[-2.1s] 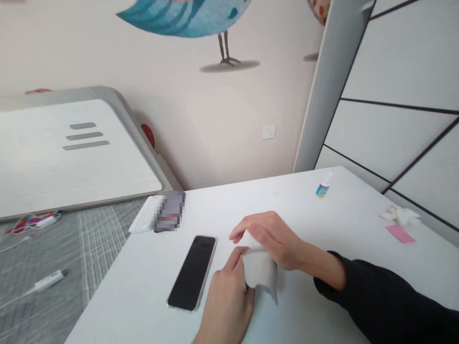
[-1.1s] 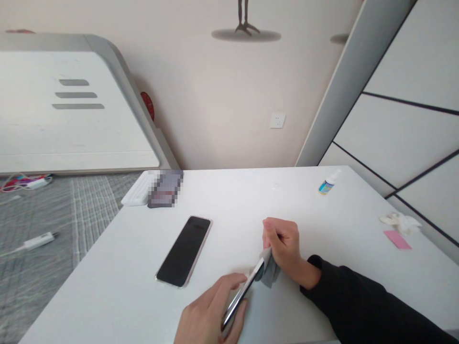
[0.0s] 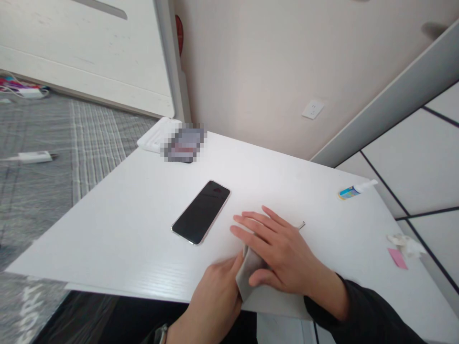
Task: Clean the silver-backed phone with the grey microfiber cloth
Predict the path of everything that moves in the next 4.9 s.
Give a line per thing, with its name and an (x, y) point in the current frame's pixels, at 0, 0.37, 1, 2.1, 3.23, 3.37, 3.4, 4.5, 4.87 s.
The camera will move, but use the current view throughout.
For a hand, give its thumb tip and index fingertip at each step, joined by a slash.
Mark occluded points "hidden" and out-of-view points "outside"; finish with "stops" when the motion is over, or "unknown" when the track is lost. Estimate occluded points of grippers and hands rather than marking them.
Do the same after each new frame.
silver-backed phone: (273, 250) (272, 251) (271, 249) (270, 248) (277, 249) (276, 248) (275, 248) (262, 242) (259, 245)
grey microfiber cloth: (252, 268) (274, 248) (282, 242) (253, 253) (269, 258) (271, 249) (257, 261) (268, 250) (265, 243)
left hand: (237, 276)/(255, 266) (244, 269)/(263, 248) (244, 268)/(260, 245) (243, 270)/(251, 270) (236, 273)/(258, 258) unknown
right hand: (251, 293)/(233, 230) (293, 227)/(277, 191) (289, 232)/(268, 209) (243, 237)/(238, 224) (255, 234)/(241, 217) (227, 276)/(218, 241) (235, 263)/(225, 233) (247, 220)/(242, 196) (244, 212)/(243, 191)

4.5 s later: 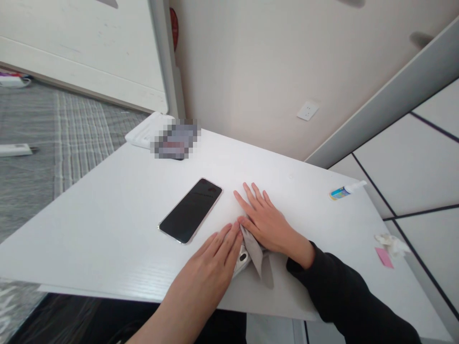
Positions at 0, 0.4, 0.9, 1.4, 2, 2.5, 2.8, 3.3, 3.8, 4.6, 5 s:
silver-backed phone: (252, 241) (250, 244) (245, 248) (244, 246) (235, 253) (233, 245) (235, 244) (240, 241) (251, 237) (257, 239) (250, 238)
grey microfiber cloth: (258, 248) (255, 242) (254, 241) (260, 230) (235, 252) (225, 252) (242, 223) (242, 223) (249, 245) (248, 247) (230, 252)
left hand: (216, 262)/(240, 236) (217, 265)/(235, 237) (209, 259)/(237, 236) (209, 263)/(243, 234) (202, 275)/(219, 227) (226, 280)/(214, 226) (232, 287)/(218, 226) (226, 277)/(218, 230) (224, 256)/(236, 220) (253, 275)/(267, 234) (215, 291)/(237, 249)
right hand: (238, 219)/(235, 194) (236, 210)/(235, 189) (236, 208)/(234, 189) (278, 201)/(263, 197) (240, 283)/(226, 232) (236, 317)/(220, 239) (257, 227)/(246, 202) (255, 228)/(243, 210) (268, 230)/(257, 203) (269, 244)/(257, 205) (271, 244)/(257, 208)

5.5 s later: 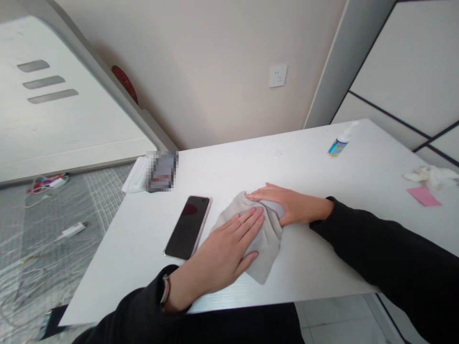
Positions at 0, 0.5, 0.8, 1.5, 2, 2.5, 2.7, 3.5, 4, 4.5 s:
grey microfiber cloth: (249, 235) (242, 251) (255, 234) (253, 231) (249, 236) (231, 255) (258, 230) (249, 233) (231, 239) hidden
left hand: (258, 256)/(266, 220) (246, 275)/(257, 237) (259, 254)/(267, 220) (256, 254)/(264, 219) (258, 259)/(264, 222) (229, 284)/(235, 249) (264, 251)/(271, 216) (252, 251)/(262, 223) (218, 259)/(234, 237) unknown
right hand: (267, 229)/(245, 199) (265, 231)/(243, 201) (264, 227)/(244, 201) (265, 229)/(245, 201) (266, 234)/(244, 202) (265, 235)/(245, 202) (268, 229)/(245, 199) (266, 233)/(245, 197) (257, 241)/(249, 223) (254, 201)/(257, 213)

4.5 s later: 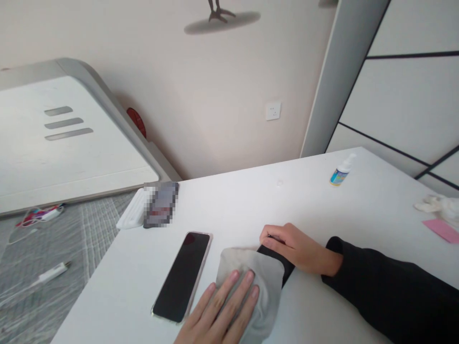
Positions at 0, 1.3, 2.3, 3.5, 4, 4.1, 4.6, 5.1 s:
silver-backed phone: (263, 281) (267, 302) (270, 293) (296, 310) (293, 306) (293, 307) (287, 285) (282, 299)
grey microfiber cloth: hidden (304, 325) (263, 278) (271, 294) (257, 277) (257, 287) (254, 247) (260, 269)
right hand: (260, 239)/(264, 253) (255, 259)/(265, 270) (273, 237)/(246, 245) (277, 229)/(248, 253) (278, 231)/(247, 256) (279, 231)/(247, 248) (273, 221)/(246, 230) (280, 215)/(247, 236)

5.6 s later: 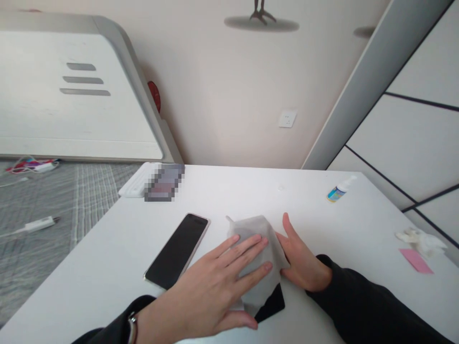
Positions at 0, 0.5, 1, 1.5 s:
silver-backed phone: (260, 277) (258, 274) (256, 268) (252, 277)
grey microfiber cloth: (255, 263) (254, 268) (256, 273) (252, 264)
left hand: (255, 324)/(271, 263) (265, 275)/(276, 239) (277, 285)/(279, 237) (273, 264)/(269, 224)

